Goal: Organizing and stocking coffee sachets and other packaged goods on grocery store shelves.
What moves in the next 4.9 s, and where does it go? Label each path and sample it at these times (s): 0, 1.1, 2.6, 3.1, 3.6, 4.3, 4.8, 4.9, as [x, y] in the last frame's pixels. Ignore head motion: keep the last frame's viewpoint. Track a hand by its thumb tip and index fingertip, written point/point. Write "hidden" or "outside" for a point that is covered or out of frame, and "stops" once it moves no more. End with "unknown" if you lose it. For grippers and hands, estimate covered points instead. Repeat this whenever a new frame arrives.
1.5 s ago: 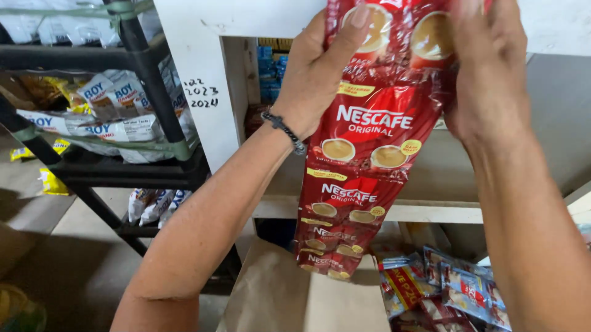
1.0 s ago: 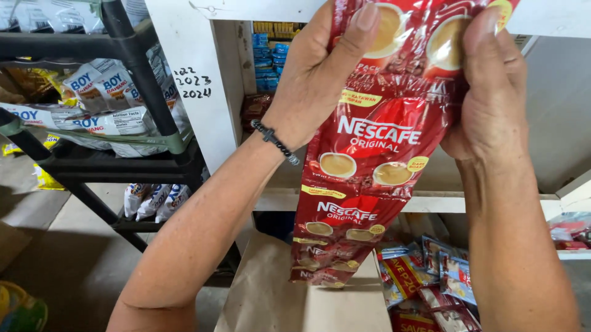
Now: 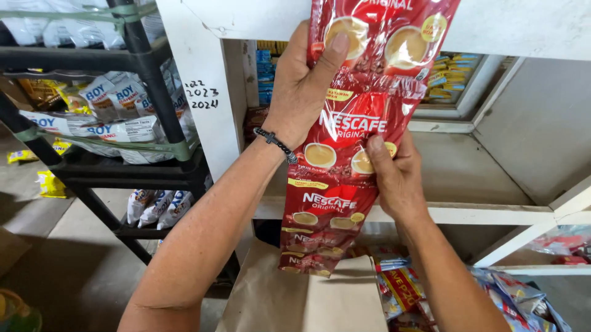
red Nescafe sachet strip: [351, 138] [346, 163] hidden [397, 171] [405, 182] [395, 198] [384, 218] [384, 219]
left hand: [342, 46]/[346, 33] [326, 92]/[334, 71] [313, 288]/[307, 282] [295, 228]/[320, 248] [316, 244]/[328, 235] [297, 302]/[343, 309] [312, 320]/[347, 310] [325, 316]/[341, 319]
right hand: [374, 142]/[372, 124] [368, 203]/[365, 180] unknown

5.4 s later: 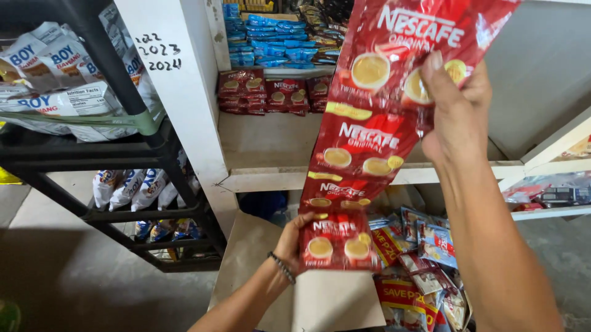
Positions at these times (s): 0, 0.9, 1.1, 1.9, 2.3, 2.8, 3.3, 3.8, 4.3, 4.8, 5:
red Nescafe sachet strip: [365, 148] [396, 203] [381, 186] [341, 217] [339, 217] [327, 235] [335, 246] [339, 251] [333, 280] [336, 292] [338, 293]
creased brown cardboard sheet: [295, 290] [295, 290] [295, 290] [295, 290] [295, 290] [295, 290] [295, 290] [295, 290] [295, 290] [293, 276] [297, 280]
left hand: [313, 217]/[327, 219] [315, 200]/[327, 195] [320, 208]/[328, 197] [312, 224]/[327, 221] [309, 225]/[325, 223] [293, 218]/[306, 213] [299, 226]/[311, 226] [335, 259]/[309, 216] [316, 307]/[316, 259] [318, 238]/[315, 227] [316, 243]/[313, 237]
right hand: [434, 63]/[442, 49] [446, 215]/[442, 194] [425, 166]/[424, 154] [361, 169]/[359, 164] [364, 175]/[362, 161] [377, 259]/[353, 227] [378, 228]/[345, 227] [351, 262]/[364, 222] [344, 314]/[351, 258] [349, 320]/[354, 276] [353, 322]/[354, 280]

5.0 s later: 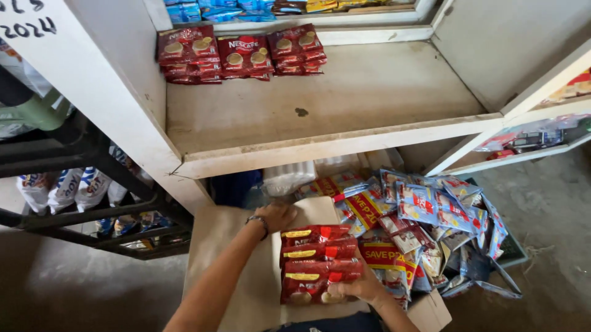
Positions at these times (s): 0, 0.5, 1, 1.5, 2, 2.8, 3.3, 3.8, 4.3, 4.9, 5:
red Nescafe sachet strip: [319, 265] [323, 269] [319, 262] [325, 247] [323, 249] [326, 243] [326, 245] [326, 233] [323, 176] [231, 89] [219, 82]
creased brown cardboard sheet: [273, 263] [257, 264] stops
left hand: [294, 214]/[290, 207] [277, 232]/[294, 215] [295, 293]/[288, 219] [305, 277]/[300, 215] [309, 280]/[306, 227] [307, 255]/[295, 211] [309, 253]/[303, 221] [304, 212]/[306, 224] [296, 171]/[297, 163] [189, 85]/[201, 102] [185, 88]/[194, 107]
right hand: [335, 291]/[335, 249] [336, 295]/[339, 256] [332, 279]/[338, 243] [335, 278]/[344, 226] [331, 278]/[332, 241] [329, 277]/[328, 241] [330, 281]/[324, 243] [348, 259]/[346, 226] [355, 195]/[354, 164] [247, 72]/[243, 82] [232, 69]/[230, 78]

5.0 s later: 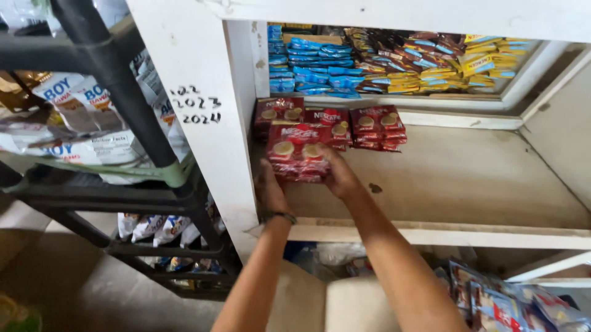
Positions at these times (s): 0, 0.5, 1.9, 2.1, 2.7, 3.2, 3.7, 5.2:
red Nescafe sachet strip: [298, 151] [273, 149] [274, 145] [272, 148] [274, 148] [273, 148] [274, 148] [274, 142]
left hand: [270, 155]/[270, 168] [298, 182]/[273, 145] [291, 173]/[287, 140] [284, 163]/[283, 139] [290, 179]/[278, 140] [285, 180]/[272, 142] [289, 170]/[273, 145] [288, 170]/[271, 144]
right hand: [314, 144]/[308, 149] [289, 137]/[298, 136] [293, 140]/[292, 130] [294, 144]/[293, 134] [307, 145]/[315, 135] [309, 161]/[313, 148] [293, 163]/[301, 151] [324, 134]/[337, 115]

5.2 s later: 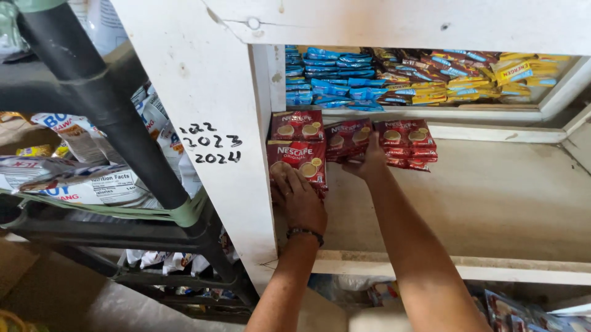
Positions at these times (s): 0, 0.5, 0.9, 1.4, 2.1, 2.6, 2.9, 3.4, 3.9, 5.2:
folded red Nescafe sachet bundle: [348, 140] [350, 142] [355, 144] [340, 82] [301, 111] [297, 117] stops
folded red Nescafe sachet bundle: [406, 143] [406, 143] [406, 143] [406, 143] [406, 143] [406, 143] [406, 143] [405, 146] [349, 140] [343, 140]
left hand: [312, 195]/[294, 167] [309, 191]/[295, 166] [315, 192]/[296, 164] [310, 186]/[298, 163] [315, 192]/[297, 166] [307, 188]/[295, 160] [310, 193]/[297, 162] [312, 193]/[296, 165] [315, 194]/[298, 167] [314, 180]/[306, 158]
right hand: [350, 154]/[365, 134] [371, 140]/[375, 142] [368, 142]/[376, 142] [369, 86]/[374, 85] [306, 116]/[313, 102] [301, 134]/[311, 115] [369, 145]/[377, 129] [419, 137]/[432, 140] [361, 134]/[361, 138] [388, 249]/[387, 237]

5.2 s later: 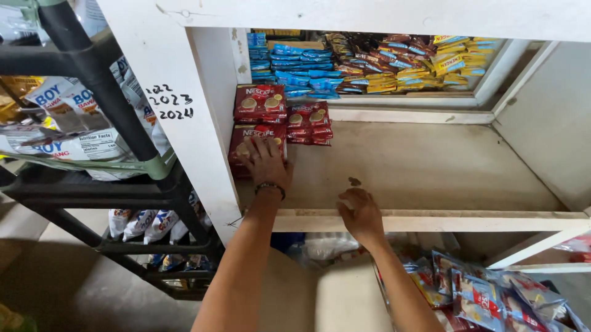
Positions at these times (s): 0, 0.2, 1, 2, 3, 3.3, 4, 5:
creased brown cardboard sheet: [317, 297] [317, 297] [315, 318] [303, 325] [314, 329] [312, 327] [309, 331] [301, 318]
left hand: [278, 153]/[270, 134] [272, 143]/[270, 134] [318, 273]/[315, 264] [240, 309]/[233, 295] [321, 279]/[311, 263] [329, 285]/[316, 284] [324, 274]/[305, 277] [313, 265]/[312, 262]
right hand: [339, 206]/[339, 197] [338, 207]/[337, 199] [344, 281]/[349, 267] [381, 330]/[380, 315] outside/[378, 319] outside/[378, 318] outside/[383, 323] outside

